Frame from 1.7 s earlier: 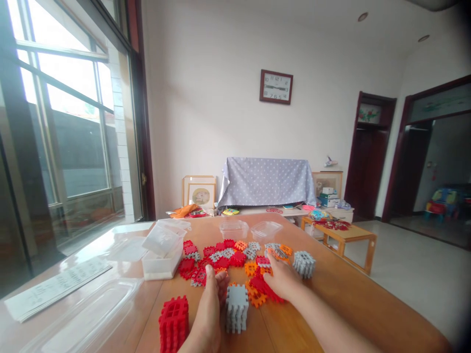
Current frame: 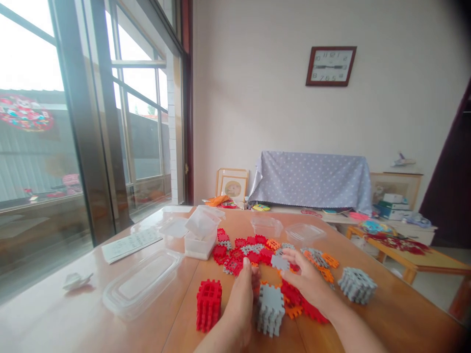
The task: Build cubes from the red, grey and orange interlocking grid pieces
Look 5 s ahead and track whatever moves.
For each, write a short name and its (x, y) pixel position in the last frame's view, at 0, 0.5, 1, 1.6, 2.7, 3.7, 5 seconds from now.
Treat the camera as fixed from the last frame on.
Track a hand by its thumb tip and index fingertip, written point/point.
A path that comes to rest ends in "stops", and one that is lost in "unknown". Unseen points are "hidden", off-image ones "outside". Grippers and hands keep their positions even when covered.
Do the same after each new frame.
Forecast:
grey square tile: (280, 262) (273, 291) stops
left hand: (247, 260)/(260, 270) (244, 260)/(262, 271) (249, 261)/(265, 274) (254, 263)/(269, 276) (251, 264)/(267, 265) (250, 260)/(265, 268) (250, 259)/(262, 269)
right hand: (285, 271)/(283, 252) (285, 309)/(274, 269) (289, 317)/(279, 283) (291, 315)/(300, 315) (289, 296)/(294, 323) (306, 258)/(301, 262) (313, 276)/(303, 261)

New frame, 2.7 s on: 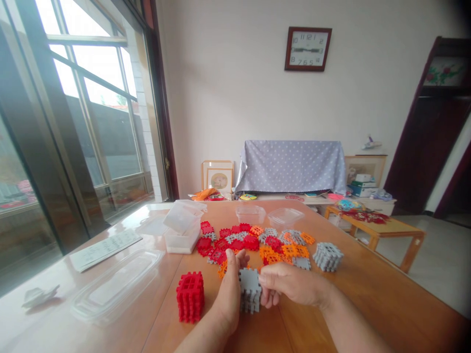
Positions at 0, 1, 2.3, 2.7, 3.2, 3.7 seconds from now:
grey square tile: hidden hidden (283, 256) (284, 255) (284, 246) (266, 246)
right hand: (262, 278)/(268, 301) (281, 240)/(277, 245) (290, 256)/(282, 243) (287, 263)/(282, 254) (285, 240)/(289, 252) (276, 241)/(273, 241)

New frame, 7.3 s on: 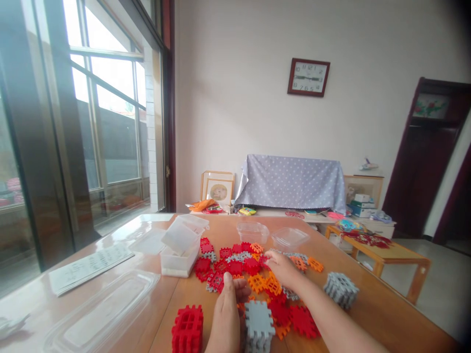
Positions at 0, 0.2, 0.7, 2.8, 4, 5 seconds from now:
left hand: (225, 272)/(246, 284) (228, 276)/(247, 286) (226, 275)/(247, 288) (222, 278)/(238, 288) (240, 318)/(240, 308) outside/(250, 333)
right hand: (270, 261)/(266, 255) (274, 253)/(270, 250) (274, 249)/(270, 246) (275, 274)/(268, 271) (294, 352)/(282, 330) outside/(281, 333)

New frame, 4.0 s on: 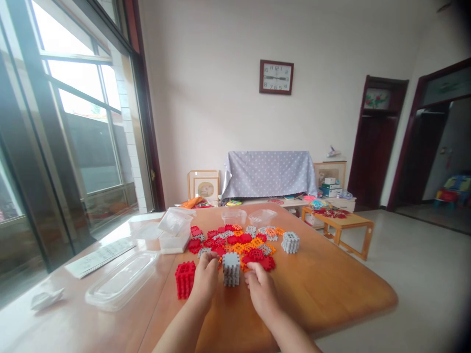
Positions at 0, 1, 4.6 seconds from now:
left hand: (217, 259)/(218, 256) (226, 292)/(225, 269) (217, 262)/(225, 256)

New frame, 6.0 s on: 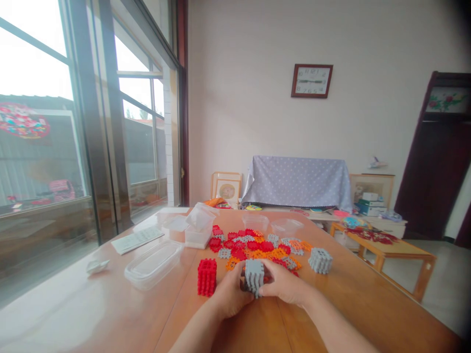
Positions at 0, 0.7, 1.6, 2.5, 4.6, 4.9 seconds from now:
left hand: (254, 299)/(255, 269) (253, 299)/(254, 273) (256, 298)/(254, 263) (240, 268)/(258, 267) (235, 257)/(252, 269) (231, 258)/(247, 269)
right hand: (262, 293)/(251, 265) (263, 292)/(252, 271) (263, 293)/(252, 270) (282, 272)/(262, 269) (283, 267)/(271, 270) (279, 268)/(268, 272)

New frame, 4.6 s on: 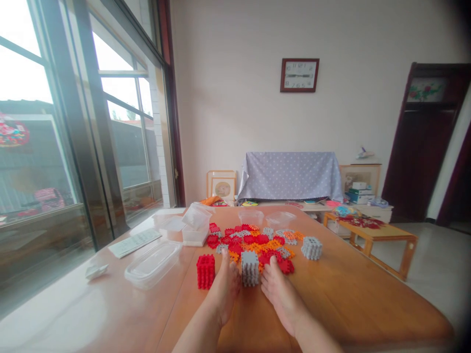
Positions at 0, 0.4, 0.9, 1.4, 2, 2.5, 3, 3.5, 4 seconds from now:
left hand: (230, 250)/(247, 260) (227, 251)/(243, 261) (225, 254)/(236, 263) (237, 265)/(238, 265) (244, 293)/(238, 267) (249, 287)/(238, 251) (250, 286)/(242, 254) stops
right hand: (276, 256)/(265, 260) (272, 257)/(263, 262) (273, 256)/(265, 263) (276, 257)/(270, 262) (278, 272)/(275, 278) stops

